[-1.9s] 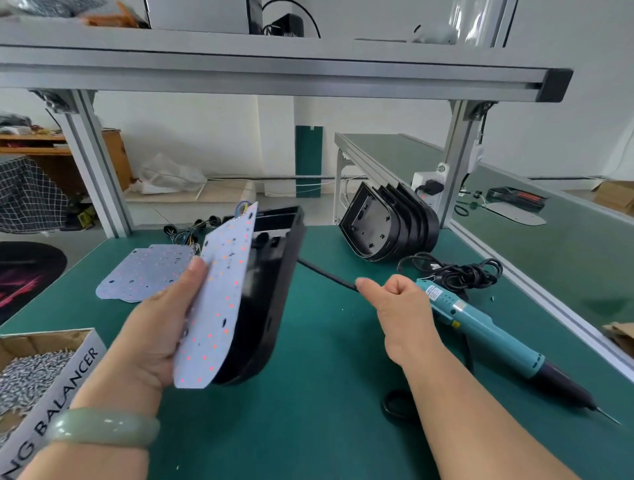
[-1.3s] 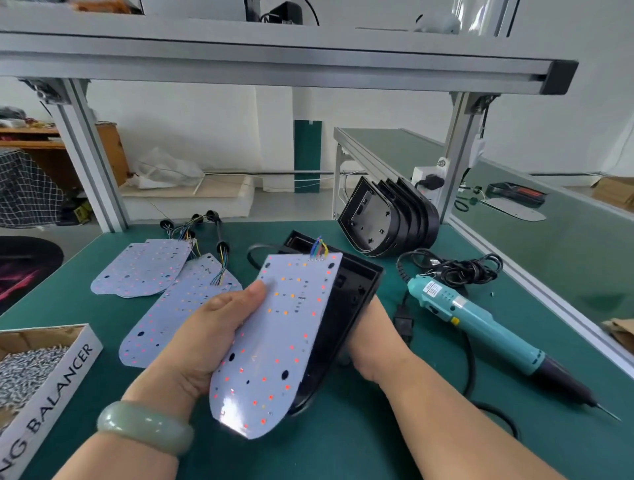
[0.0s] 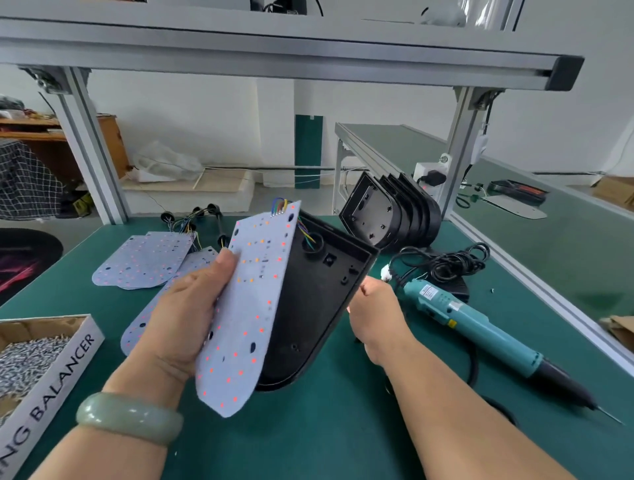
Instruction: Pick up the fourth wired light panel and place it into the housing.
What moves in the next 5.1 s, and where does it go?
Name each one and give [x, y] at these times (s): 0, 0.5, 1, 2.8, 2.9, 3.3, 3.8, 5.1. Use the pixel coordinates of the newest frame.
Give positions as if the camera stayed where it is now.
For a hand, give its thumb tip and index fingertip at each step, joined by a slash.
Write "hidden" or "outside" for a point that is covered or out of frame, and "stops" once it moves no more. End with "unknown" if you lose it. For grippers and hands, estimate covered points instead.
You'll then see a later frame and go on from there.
white LED light panel: [248, 305] [248, 335] [261, 344] [283, 329] [277, 329] [245, 308] [268, 305] [291, 305]
black plastic lamp housing: [309, 302] [307, 320] [332, 324] [313, 248] [309, 246] [304, 299] [319, 276] [292, 304]
black panel cable with white connector: [382, 277] hidden hidden hidden hidden [347, 324] [335, 323] hidden
left hand: [231, 258]/[245, 282] [244, 275]/[268, 313] [255, 276]/[271, 310] [270, 280]/[250, 318] [268, 279]/[244, 314] [225, 257]/[254, 289] [233, 254]/[233, 300] [262, 249]/[264, 249]
right hand: [348, 284]/[345, 304] [332, 245]/[339, 218] [296, 252]/[321, 267] unknown

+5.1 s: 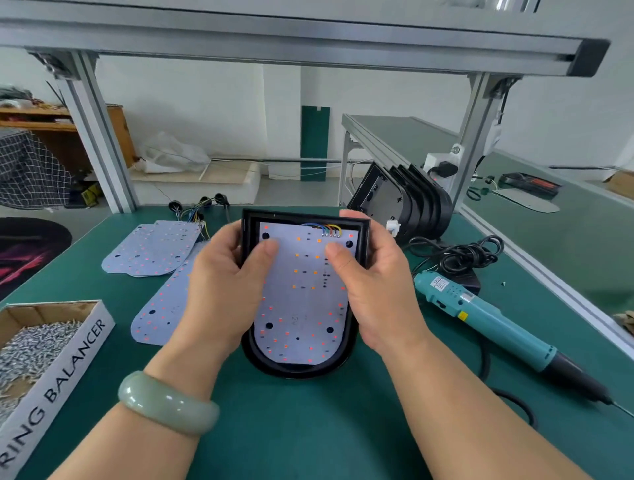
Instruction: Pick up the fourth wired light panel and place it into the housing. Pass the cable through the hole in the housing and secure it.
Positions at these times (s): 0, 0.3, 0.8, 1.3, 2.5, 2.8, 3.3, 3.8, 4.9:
black plastic lamp housing: [302, 293] [303, 296] [297, 295] [306, 297] [258, 250] [260, 237] [222, 247] [235, 236] [291, 247]
black panel cable with white connector: hidden hidden hidden hidden [340, 356] [336, 354] [320, 371] [336, 363] [342, 347]
left hand: [273, 236]/[275, 236] [287, 236]/[289, 233] [256, 217]/[261, 242] [290, 246]/[280, 232] [240, 241]/[228, 222] [310, 245]/[302, 300] [287, 237]/[315, 254] [290, 237]/[310, 263] [306, 268]/[302, 266]
right hand: [323, 243]/[335, 217] [325, 245]/[329, 227] [325, 242]/[335, 212] [334, 244]/[332, 221] [310, 255]/[338, 285] [304, 259]/[326, 289] [293, 271]/[313, 302] [314, 260]/[298, 255] [323, 241]/[322, 207]

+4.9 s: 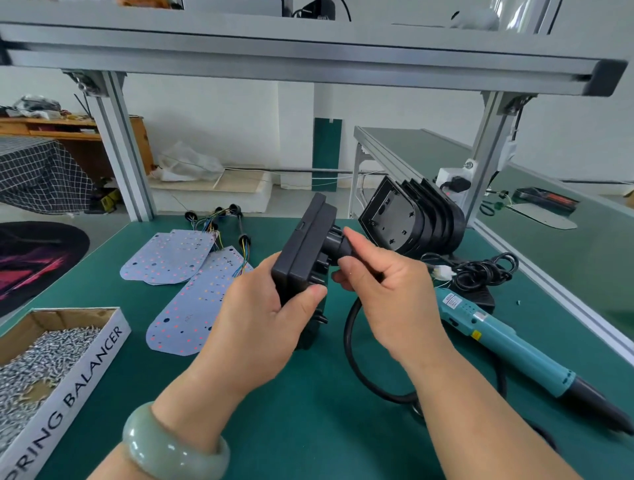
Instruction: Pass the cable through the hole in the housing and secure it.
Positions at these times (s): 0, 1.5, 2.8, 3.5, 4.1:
white LED light panel: hidden hidden hidden [294, 289] [279, 314]
black plastic lamp housing: [305, 262] [308, 263] [316, 264] [289, 284] [277, 312]
black panel cable with white connector: [354, 364] [372, 363] [354, 378] [374, 297] [379, 299]
left hand: [320, 284]/[316, 281] [326, 283]/[332, 279] [332, 305]/[326, 307] [303, 283]/[279, 265] [265, 295]/[269, 300]
right hand: [337, 257]/[337, 224] [347, 256]/[336, 243] [356, 259]/[338, 247] [387, 293]/[366, 214] [301, 350]/[291, 346]

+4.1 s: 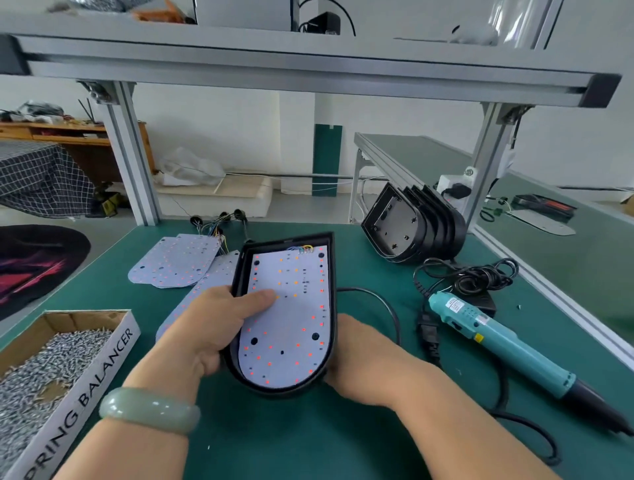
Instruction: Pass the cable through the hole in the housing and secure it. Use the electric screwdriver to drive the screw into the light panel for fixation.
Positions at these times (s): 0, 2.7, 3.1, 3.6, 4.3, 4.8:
white LED light panel: [286, 317] [335, 361] stops
black plastic lamp housing: [284, 315] [337, 361] stops
black panel cable with white connector: [384, 302] [417, 354] stops
teal electric screwdriver: [523, 356] [525, 297] [530, 313] [525, 315] [525, 317] [530, 317]
left hand: [274, 298]/[278, 302] [205, 268]/[210, 282] [362, 318]/[375, 325] [370, 323]/[380, 342] [377, 322]/[382, 346] [344, 315]/[302, 312]
right hand: [309, 351]/[299, 348] [538, 254]/[507, 257] [522, 261]/[516, 274] [515, 264]/[513, 275] [507, 268]/[509, 280] [519, 270]/[523, 286]

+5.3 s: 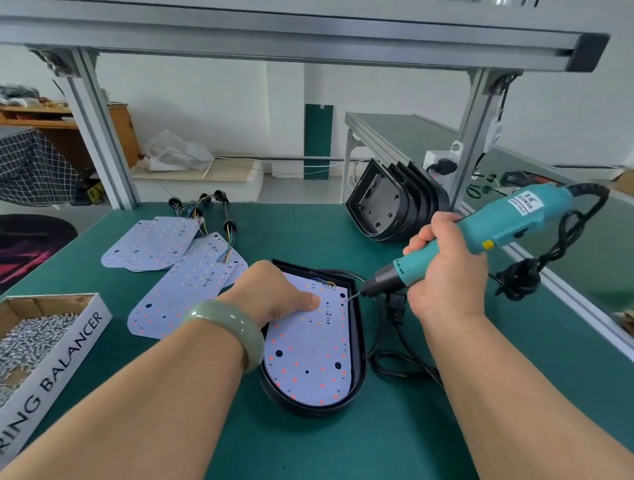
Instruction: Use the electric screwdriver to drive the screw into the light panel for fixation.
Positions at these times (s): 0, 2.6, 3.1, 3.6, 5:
teal electric screwdriver: [471, 238] [509, 266] [503, 271] [496, 270] [498, 268]
small silver screw: hidden hidden [294, 269] [337, 284] [332, 280]
right hand: [428, 215]/[442, 220] [474, 226]/[478, 239] [495, 220]/[492, 242] stops

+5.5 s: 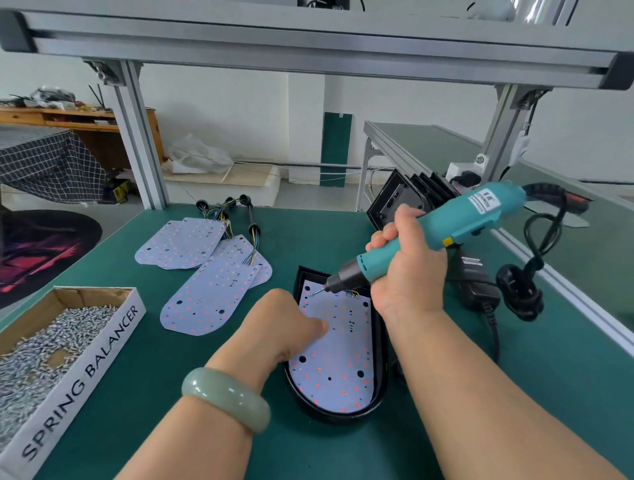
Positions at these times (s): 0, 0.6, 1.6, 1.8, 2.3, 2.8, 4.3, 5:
teal electric screwdriver: [428, 233] [390, 203] [482, 221] [523, 253] [532, 290] [527, 295] [514, 301] [518, 302]
small silver screw: hidden hidden hidden hidden hidden hidden [372, 314] [355, 319]
left hand: [320, 321]/[297, 322] [319, 319]/[296, 320] [293, 279]/[267, 268] [127, 295]/[134, 304] unknown
right hand: [393, 207]/[403, 217] [345, 195]/[358, 204] [437, 180]/[447, 195] [492, 206]/[492, 224] [501, 246]/[501, 268] [504, 248]/[505, 267] [523, 250]/[516, 266] [529, 249]/[516, 266]

